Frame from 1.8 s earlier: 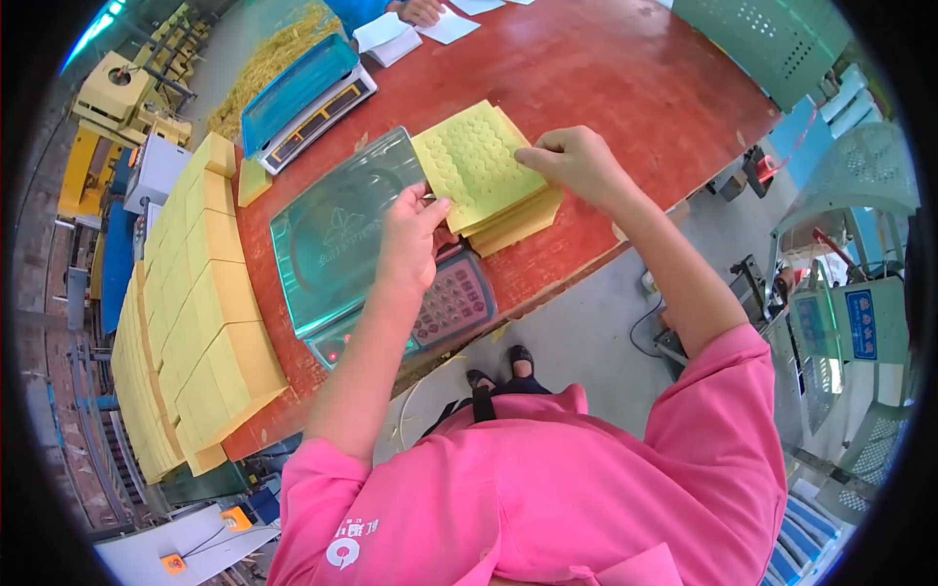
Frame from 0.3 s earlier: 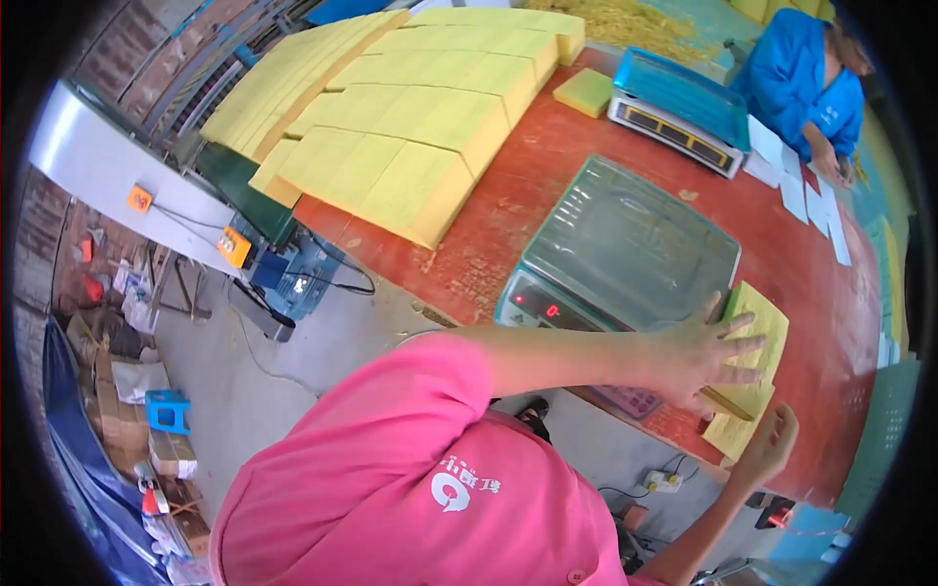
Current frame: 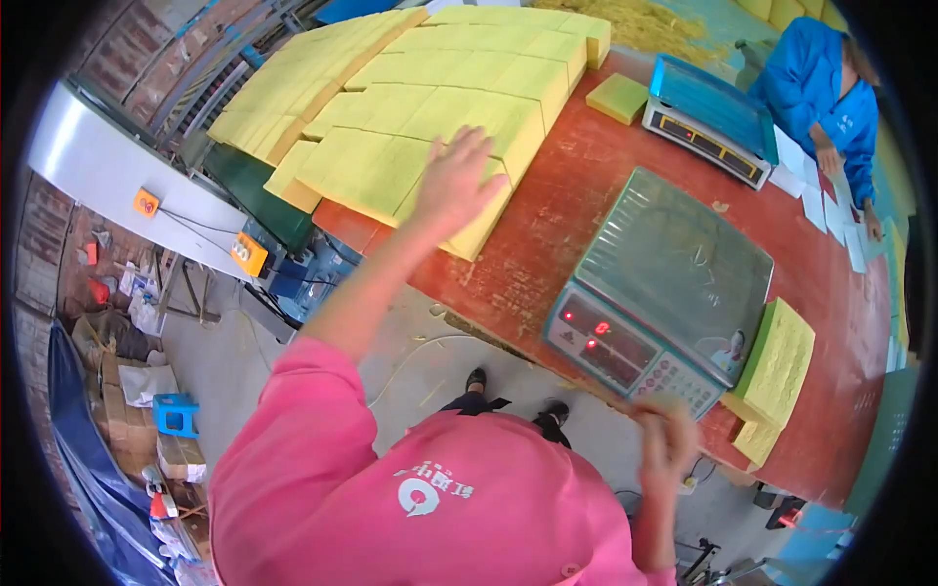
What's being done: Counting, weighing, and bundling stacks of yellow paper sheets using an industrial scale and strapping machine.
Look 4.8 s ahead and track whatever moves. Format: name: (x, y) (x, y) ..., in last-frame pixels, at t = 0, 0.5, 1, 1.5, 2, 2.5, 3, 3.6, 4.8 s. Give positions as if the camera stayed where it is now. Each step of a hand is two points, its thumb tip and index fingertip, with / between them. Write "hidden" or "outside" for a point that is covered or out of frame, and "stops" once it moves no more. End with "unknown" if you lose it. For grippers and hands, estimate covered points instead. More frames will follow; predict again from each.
thick yellow paper stack: (466, 201) (458, 197) (463, 243) (478, 262) (699, 250) (689, 261) stops
thick yellow paper stack: (509, 129) (509, 129) (509, 129) (509, 129) (509, 129) (503, 141) (543, 198) (486, 310) (523, 263)
left hand: (511, 188)/(499, 146) (476, 209)/(474, 172) (481, 217)/(485, 199) (453, 252)/(490, 244) (647, 254)/(667, 268) (522, 152)/(492, 109) (523, 246)/(533, 206) (436, 305)/(464, 319) (436, 267)/(469, 255)
right hand: (650, 418)/(642, 409) (465, 332)/(462, 323) (463, 340)/(464, 327) (457, 367)/(520, 305) (704, 278)/(731, 226) (684, 302)/(716, 242) (512, 233)/(520, 182) (502, 303)/(518, 289) (599, 322)/(598, 286)

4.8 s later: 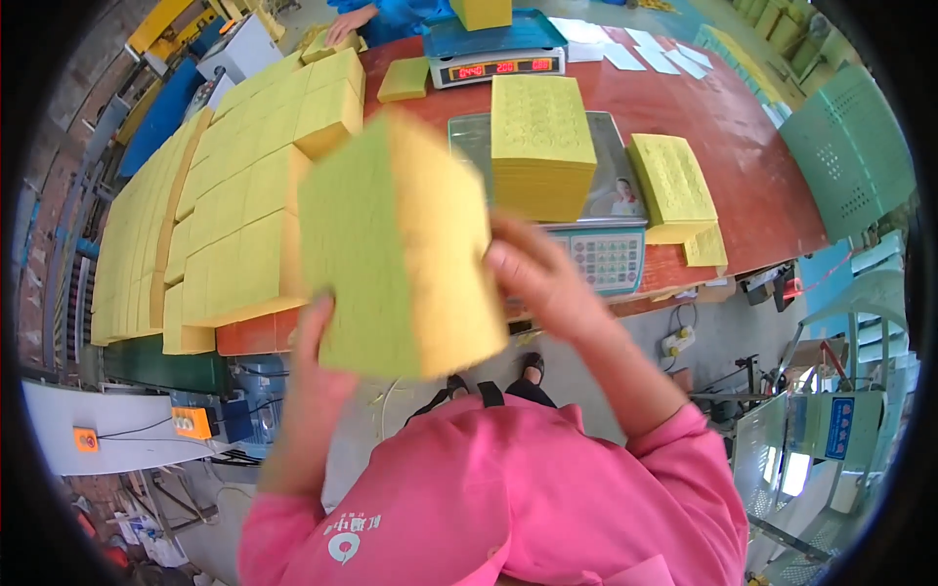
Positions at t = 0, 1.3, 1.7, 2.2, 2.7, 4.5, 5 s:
thick yellow paper stack: (542, 146) (542, 146) (543, 170) stops
thick yellow paper stack: (403, 249) (527, 85) (522, 79) (537, 78) stops
left hand: (338, 302)/(357, 276) (457, 81)/(482, 89) (477, 95)/(485, 94) (369, 300)/(378, 300) (371, 277)/(381, 276) (683, 225)/(685, 216) (681, 290)/(674, 269)
right hand: (493, 243)/(475, 224) (614, 100)/(597, 100) (586, 83)/(563, 82) (651, 264)/(635, 257) (634, 288)/(619, 278) (713, 264)/(714, 243) (718, 293)/(720, 276)

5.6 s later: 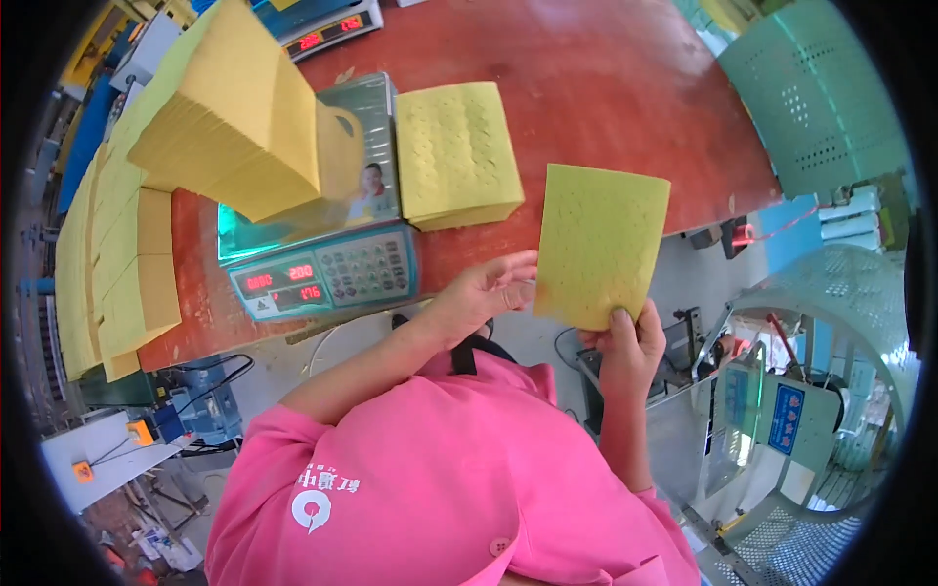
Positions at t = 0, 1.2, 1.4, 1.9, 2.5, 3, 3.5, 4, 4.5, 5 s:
thick yellow paper stack: (278, 168) (278, 168) (278, 168) (278, 168) (278, 168) (278, 168) (288, 202) (293, 228) (397, 120) (685, 136)
thick yellow paper stack: (220, 110) (220, 110) (220, 110) (220, 110) (220, 110) (220, 110) (221, 116) (203, 161) (166, 83) (676, 63)
thin yellow paper sheaf: (598, 246) (183, 63) (185, 66) (181, 73) hidden hidden hidden hidden hidden hidden
left hand: (528, 285)/(536, 259) (168, 75)/(171, 100) (170, 76)/(171, 105) (139, 187)/(156, 202) (178, 302)/(194, 312) (134, 217)/(168, 202) (165, 84)/(204, 81) (164, 128)/(200, 123) (142, 127)/(182, 105) (671, 51)/(666, 69)
right hand: (620, 307)/(611, 300) (220, 45)/(237, 15) (229, 49)/(241, 20) (306, 89)/(298, 72) (417, 230)/(401, 221) (379, 178)/(370, 167) (322, 75)/(315, 83) (335, 255)/(320, 259) (447, 147)/(426, 128) (706, 125)/(689, 122)

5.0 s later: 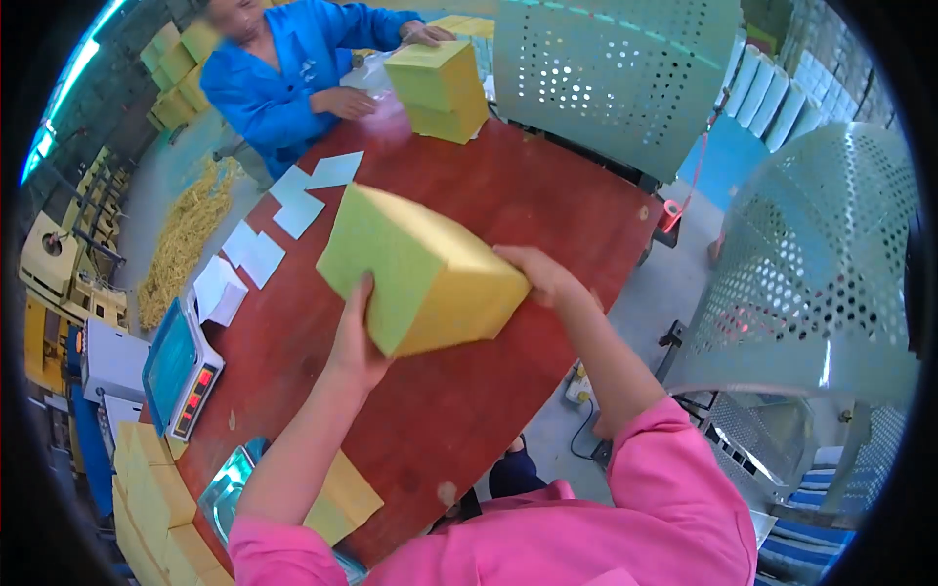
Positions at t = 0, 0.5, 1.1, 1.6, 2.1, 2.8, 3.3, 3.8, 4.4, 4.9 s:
thick yellow paper stack: (476, 293) (527, 149) (514, 128) stops
thick yellow paper stack: (388, 264) (509, 88) (498, 91) stops
thick yellow paper stack: outside outside outside outside (243, 584) (217, 562) (226, 544) (235, 550) stops
thick yellow paper stack: (189, 550) (189, 550) (189, 550) (189, 550) (189, 550) (189, 550) (189, 550) (195, 543) outside outside
left hand: (363, 274)/(394, 268) (498, 74)/(486, 99) (516, 282)/(513, 237) outside outside (234, 585)/(237, 565) (245, 572)/(263, 561) (209, 552)/(186, 540) outside outside
right hand: (494, 250)/(481, 257) (519, 202)/(540, 171) (559, 179)/(562, 173) (271, 510)/(266, 511) outside outside (248, 559)/(212, 540) outside outside outside

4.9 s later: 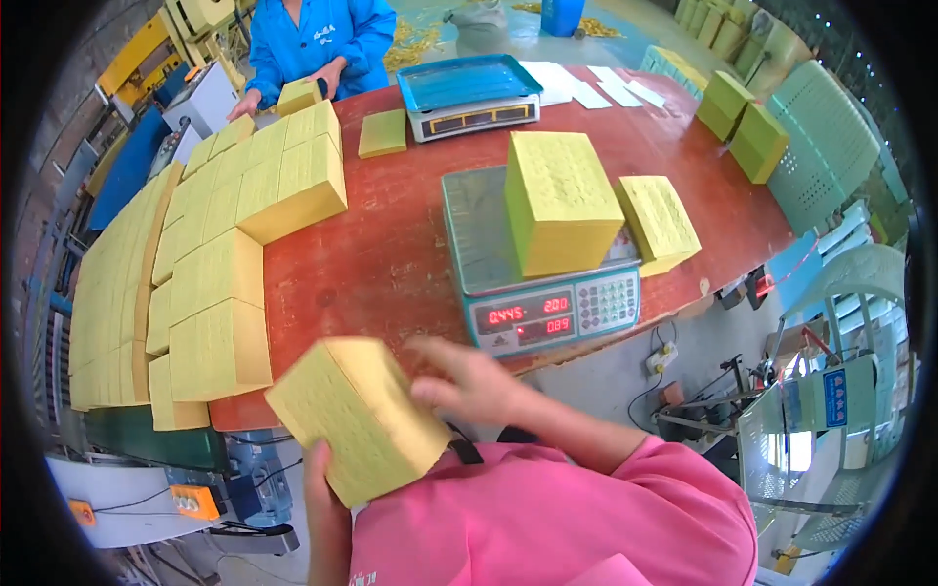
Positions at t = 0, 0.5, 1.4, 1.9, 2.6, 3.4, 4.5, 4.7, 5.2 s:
thick yellow paper stack: (561, 202) (561, 202) (561, 202) (552, 207) (549, 205) (549, 205) (549, 205) (549, 205) (514, 246)
thick yellow paper stack: (359, 418) (562, 119) (559, 139) (542, 124) (563, 168) (563, 168) (563, 168) (563, 168) (516, 144)
left hand: (319, 443)/(330, 417) (536, 61)/(531, 70) (502, 106)/(501, 118) (493, 120)/(517, 121) (367, 303)/(381, 294) (464, 256)/(477, 252) (666, 259)/(677, 228) (510, 93)/(470, 64) (510, 104)/(506, 123)
right hand: (417, 390)/(416, 343) (616, 105)/(586, 119) (605, 153)/(585, 155) (585, 111)/(548, 125) (655, 299)/(639, 293) (652, 307)/(639, 302) (652, 338)/(639, 339) (648, 268)/(628, 260) (563, 156)/(540, 153)

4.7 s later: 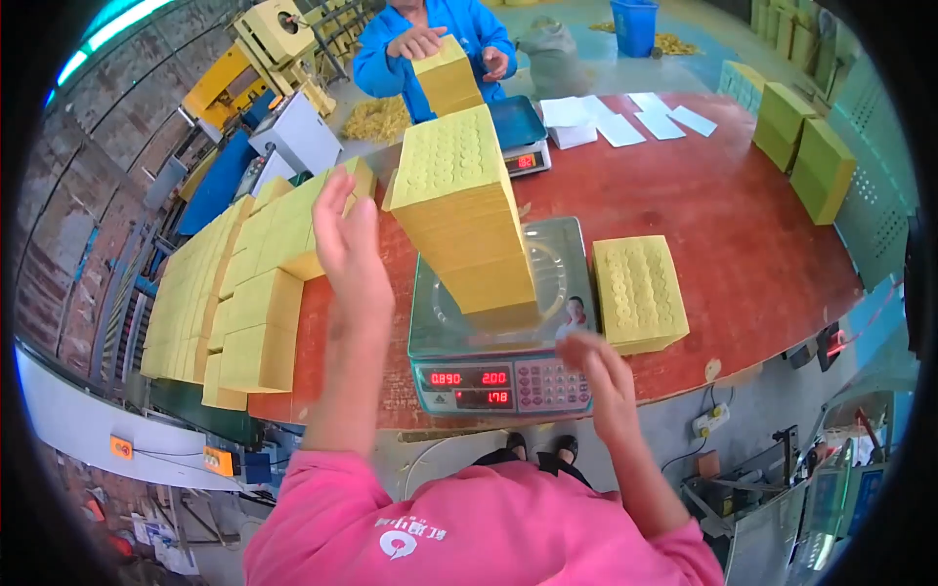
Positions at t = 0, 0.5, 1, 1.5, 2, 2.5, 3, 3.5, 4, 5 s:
thick yellow paper stack: (487, 275) (474, 312) (486, 322) (690, 237) (769, 223) (806, 193) (806, 183) stops
thick yellow paper stack: (451, 183) (450, 217) (440, 253) (643, 160) (773, 160) (804, 141) (817, 152) stops
thick yellow paper stack: (331, 235) (331, 235) (331, 235) (331, 235) (331, 235) (331, 235) (331, 235) (331, 235) (362, 238) (352, 403)
thick yellow paper stack: (345, 184) (345, 184) (345, 184) (345, 184) (345, 184) (345, 184) (345, 184) (345, 184) (350, 180) (334, 330)
left hand: (365, 199)/(348, 169) (407, 191)/(433, 199) (388, 224)/(415, 230) (564, 186)/(549, 139) (788, 164)/(772, 174) (813, 139)/(815, 160) (499, 232)/(475, 226) (314, 240)/(309, 232) (363, 164)/(352, 158) (354, 387)/(324, 361)
right hand: (589, 356)/(572, 342) (514, 220)/(502, 215) (527, 360)/(500, 364) (743, 262)/(721, 250) (801, 224)/(790, 224) (800, 238)/(798, 233) (760, 222)/(749, 208) (383, 437)/(368, 412) (383, 438)/(386, 416) (405, 439)/(388, 440)

